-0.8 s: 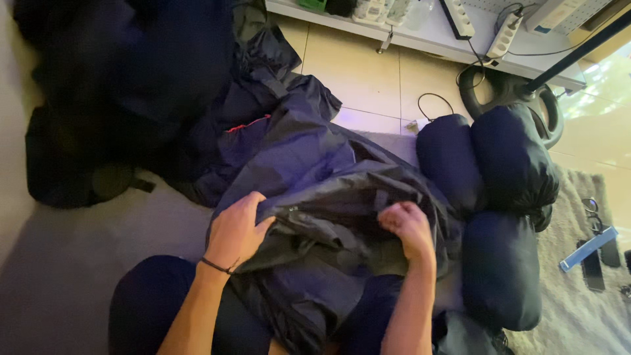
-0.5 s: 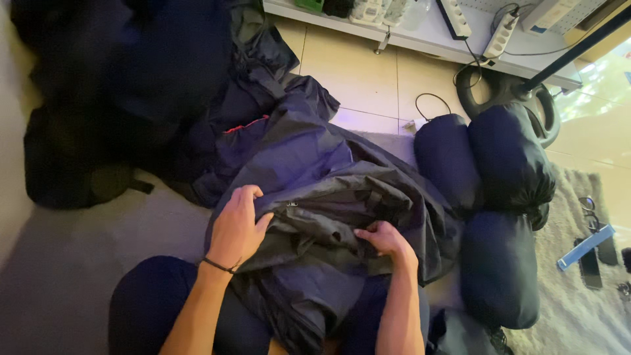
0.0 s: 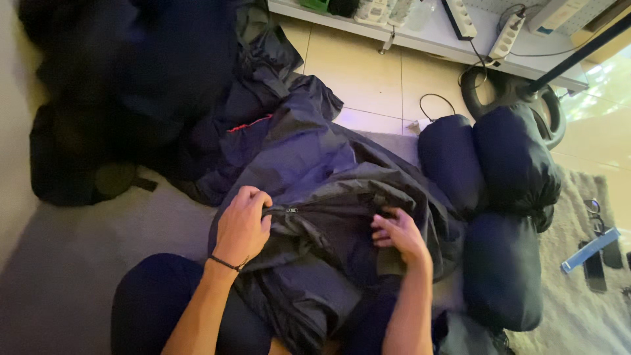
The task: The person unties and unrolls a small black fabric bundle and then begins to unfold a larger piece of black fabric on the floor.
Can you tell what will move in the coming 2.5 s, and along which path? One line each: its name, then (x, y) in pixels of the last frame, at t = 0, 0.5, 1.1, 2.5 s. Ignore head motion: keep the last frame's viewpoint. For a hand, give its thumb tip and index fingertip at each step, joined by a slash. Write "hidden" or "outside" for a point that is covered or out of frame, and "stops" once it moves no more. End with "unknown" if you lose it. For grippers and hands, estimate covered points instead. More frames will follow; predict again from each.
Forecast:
left hand: (268, 222)/(267, 212) (280, 228)/(281, 213) (290, 231)/(289, 227) (273, 215)/(270, 210)
right hand: (377, 220)/(381, 218) (393, 202)/(396, 185) (297, 227)/(299, 226) (423, 208)/(426, 213)

